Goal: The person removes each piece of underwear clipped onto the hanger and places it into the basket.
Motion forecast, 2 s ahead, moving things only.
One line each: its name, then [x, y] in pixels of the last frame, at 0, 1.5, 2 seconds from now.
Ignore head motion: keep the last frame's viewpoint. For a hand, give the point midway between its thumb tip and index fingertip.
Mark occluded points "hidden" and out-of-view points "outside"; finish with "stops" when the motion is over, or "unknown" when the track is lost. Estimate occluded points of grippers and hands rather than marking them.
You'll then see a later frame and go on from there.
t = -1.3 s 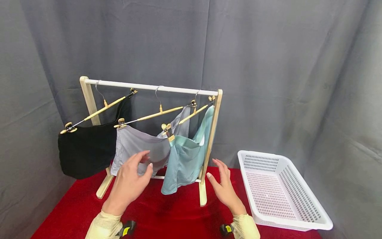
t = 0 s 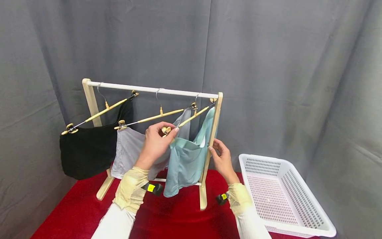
teal underwear: [187, 160] [180, 155] [164, 164]
wooden clip hanger: [193, 117] [188, 111] [171, 119]
left hand: [178, 128] [166, 120] [149, 130]

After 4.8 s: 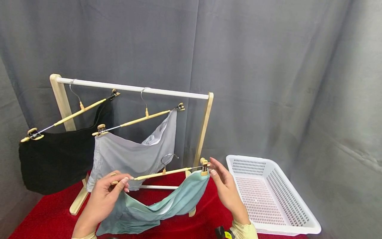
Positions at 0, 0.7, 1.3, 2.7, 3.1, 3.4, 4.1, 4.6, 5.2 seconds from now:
teal underwear: [156, 210] [159, 213] [160, 214] [163, 217] stops
wooden clip hanger: [164, 173] [170, 178] [172, 179] [175, 181] [177, 181] [177, 180] [179, 181] [180, 183] [182, 188]
left hand: [134, 176] [141, 178] [144, 176] [148, 183] [149, 183] [151, 183] [152, 181] [153, 182] [156, 184]
right hand: [210, 163] [208, 167] [210, 166] [215, 167] [216, 166] [215, 166] [215, 169] [208, 177] [204, 186]

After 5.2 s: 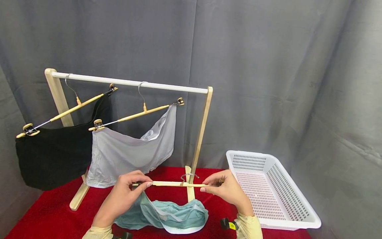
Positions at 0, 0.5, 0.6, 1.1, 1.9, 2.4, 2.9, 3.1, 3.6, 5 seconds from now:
wooden clip hanger: [181, 185] [182, 184] [182, 183] [185, 183] [185, 182] [188, 181] [187, 181] [187, 181] [188, 180] [183, 185]
left hand: [155, 180] [156, 176] [155, 176] [150, 175] [150, 176] [152, 175] [151, 175] [151, 174] [151, 172] [159, 186]

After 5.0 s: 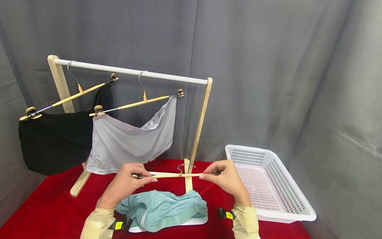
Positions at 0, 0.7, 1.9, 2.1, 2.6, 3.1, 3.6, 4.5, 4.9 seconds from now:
teal underwear: [163, 210] [163, 210] [152, 212] [152, 214] [156, 205] [170, 194] [173, 194] [183, 183] [187, 185]
wooden clip hanger: [180, 175] [175, 169] [172, 162] [172, 163] [171, 163] [170, 162] [169, 160] [168, 159] [167, 157]
left hand: [157, 175] [152, 170] [149, 167] [149, 167] [148, 167] [148, 166] [147, 165] stops
right hand: [204, 171] [207, 158] [158, 207] [159, 208] [167, 194] [177, 177] [177, 178] [187, 173] [193, 174]

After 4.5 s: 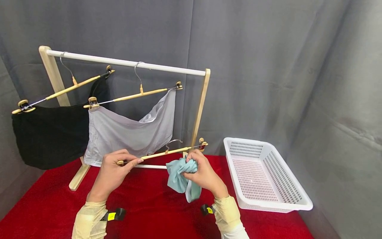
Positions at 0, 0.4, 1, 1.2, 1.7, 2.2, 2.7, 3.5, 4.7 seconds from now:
teal underwear: [182, 177] [186, 178] [207, 171] [220, 165] [246, 162] [253, 168] [255, 177] [255, 186] [255, 186]
right hand: [186, 166] [192, 167] [214, 159] [227, 153] [253, 152] [257, 156] [257, 160] [254, 174] [240, 165]

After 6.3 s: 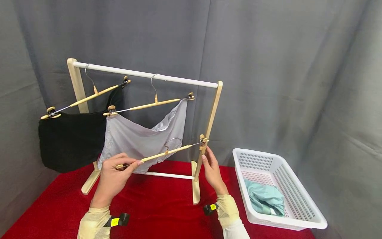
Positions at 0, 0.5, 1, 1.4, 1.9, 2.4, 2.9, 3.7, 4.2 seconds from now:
wooden clip hanger: [167, 153] [166, 152] [159, 143] [162, 139] [173, 132] [178, 113] [187, 104] [195, 107] [195, 108]
left hand: [144, 161] [143, 161] [138, 155] [143, 151] [155, 143] [162, 126] [171, 116] [176, 116] [171, 118]

